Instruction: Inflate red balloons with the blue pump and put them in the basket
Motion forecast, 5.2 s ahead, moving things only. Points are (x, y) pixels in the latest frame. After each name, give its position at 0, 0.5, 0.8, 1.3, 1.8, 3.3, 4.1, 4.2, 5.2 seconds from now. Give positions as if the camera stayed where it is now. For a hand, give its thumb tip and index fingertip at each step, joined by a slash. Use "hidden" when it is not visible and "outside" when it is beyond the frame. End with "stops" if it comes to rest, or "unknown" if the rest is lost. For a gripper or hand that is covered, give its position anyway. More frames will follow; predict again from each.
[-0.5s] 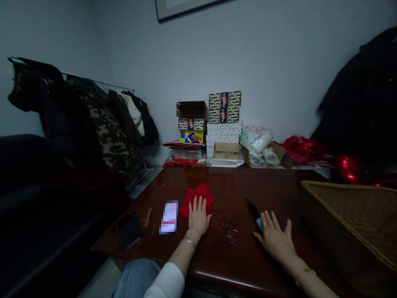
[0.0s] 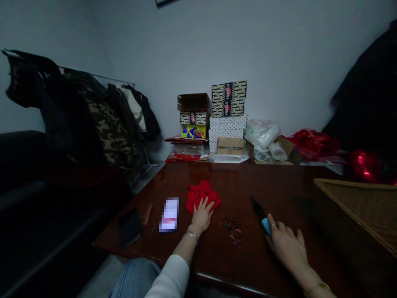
red balloon: hidden hidden (215, 215) (215, 215) (215, 215) (215, 217) (221, 208) (220, 205) (214, 210)
left hand: (213, 211)/(214, 202) (204, 212)/(202, 201) (199, 211)/(193, 201) (200, 209)/(193, 200) (198, 209)/(192, 201) (221, 211)/(221, 207) (228, 208)/(229, 207) (226, 203)/(227, 201) (219, 202)/(222, 199)
right hand: (271, 235)/(270, 217) (273, 235)/(270, 216) (272, 235)/(270, 216) (272, 235)/(270, 216) (271, 235)/(270, 216) (270, 234)/(267, 215) (272, 233)/(262, 213) (272, 232)/(263, 212) (273, 232)/(259, 211)

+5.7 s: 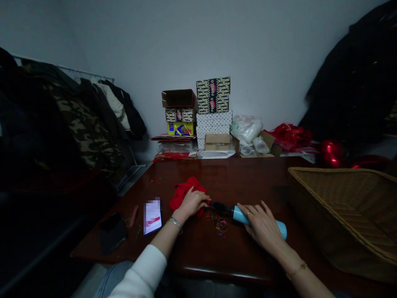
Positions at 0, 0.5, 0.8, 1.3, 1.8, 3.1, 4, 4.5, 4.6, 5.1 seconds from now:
blue balloon pump: (246, 217) (245, 218) (243, 218) (243, 214) (234, 221) (225, 223) (220, 221) (217, 221) (218, 223) (222, 228)
red balloon: (201, 209) (205, 207) (207, 205) (204, 192) (199, 192) (189, 189) (189, 179) (183, 188) (180, 185) (181, 182)
left hand: (208, 205)/(211, 201) (210, 208)/(214, 203) (214, 210)/(218, 203) (208, 196)/(210, 202) (203, 189)/(209, 190) (195, 186)/(200, 192) (197, 187)/(202, 193) (194, 188)/(196, 193) (192, 188)/(194, 192) (188, 185)/(194, 188)
right hand: (251, 222)/(237, 204) (249, 223)/(235, 207) (248, 224)/(234, 206) (246, 220)/(238, 201) (236, 227)/(231, 207) (231, 233)/(228, 214) (224, 229)/(223, 213) (222, 232)/(222, 212) (224, 234)/(224, 214) (229, 240)/(228, 219)

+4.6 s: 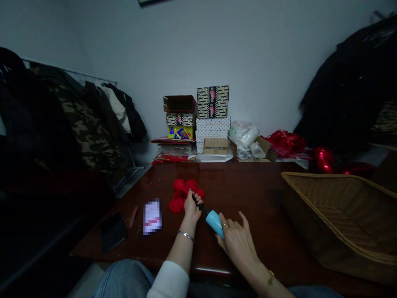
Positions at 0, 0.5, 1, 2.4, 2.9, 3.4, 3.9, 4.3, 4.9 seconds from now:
blue balloon pump: (215, 223) (219, 226) (218, 221) (226, 223) (221, 218) (219, 219) (224, 225) (223, 219) (223, 223)
red balloon: (180, 186) (182, 183) (186, 184) (181, 183) (188, 182) (186, 186) (185, 190) (195, 187) (188, 185)
left hand: (192, 189)/(193, 194) (188, 186)/(194, 190) (195, 187)/(200, 192) (191, 183)/(194, 188) (199, 186)/(202, 192) (197, 187)/(201, 193) (194, 186)/(199, 192) (203, 187)/(207, 195) (196, 186)/(199, 193)
right hand: (221, 232)/(220, 214) (225, 237)/(224, 219) (222, 230)/(222, 213) (234, 234)/(232, 217) (225, 226)/(225, 210) (225, 229)/(224, 211) (233, 237)/(231, 219) (228, 228)/(227, 211) (232, 237)/(230, 218)

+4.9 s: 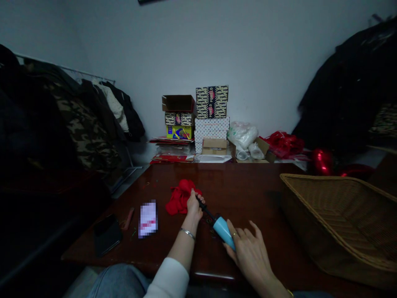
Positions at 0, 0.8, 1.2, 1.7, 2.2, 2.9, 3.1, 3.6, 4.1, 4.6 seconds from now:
left hand: (193, 188)/(196, 195) (199, 190)/(204, 194) (199, 192)/(200, 195) (195, 190)/(196, 195) (196, 189)/(201, 192) (196, 191)/(200, 196) (193, 190)/(196, 195) (195, 189)/(199, 194) (204, 190)/(206, 197) (197, 187)/(201, 195)
right hand: (229, 241)/(228, 222) (224, 232)/(224, 214) (224, 234)/(225, 215) (233, 246)/(232, 224) (231, 240)/(230, 221) (226, 237)/(225, 217) (230, 243)/(228, 222) (235, 247)/(233, 226) (226, 232)/(226, 214) (233, 241)/(231, 222)

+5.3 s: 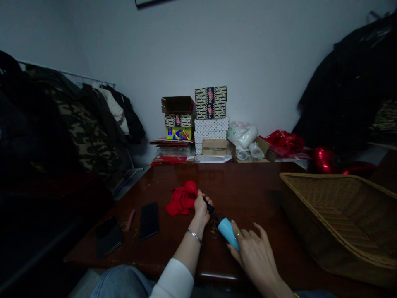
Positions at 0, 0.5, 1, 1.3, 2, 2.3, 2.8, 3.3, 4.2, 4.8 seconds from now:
right hand: (234, 242)/(232, 223) (228, 236)/(227, 218) (238, 248)/(236, 227) (231, 237)/(230, 218) (234, 245)/(232, 224) (240, 251)/(238, 229) (228, 236)/(227, 217) (227, 237)/(226, 219) (232, 240)/(229, 220) (227, 237)/(225, 219)

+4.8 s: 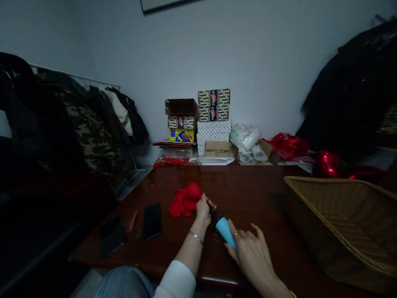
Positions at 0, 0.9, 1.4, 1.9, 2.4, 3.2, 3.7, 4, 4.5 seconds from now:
blue balloon pump: (225, 229) (228, 232) (225, 228) (235, 241) (227, 232) (231, 238) (229, 236) (224, 227) (226, 232)
right hand: (232, 241)/(229, 222) (237, 247)/(234, 227) (231, 239)/(229, 221) (246, 259)/(244, 237) (235, 243)/(233, 224) (242, 257)/(239, 235) (239, 253)/(236, 231) (230, 238)/(229, 220) (235, 247)/(232, 227)

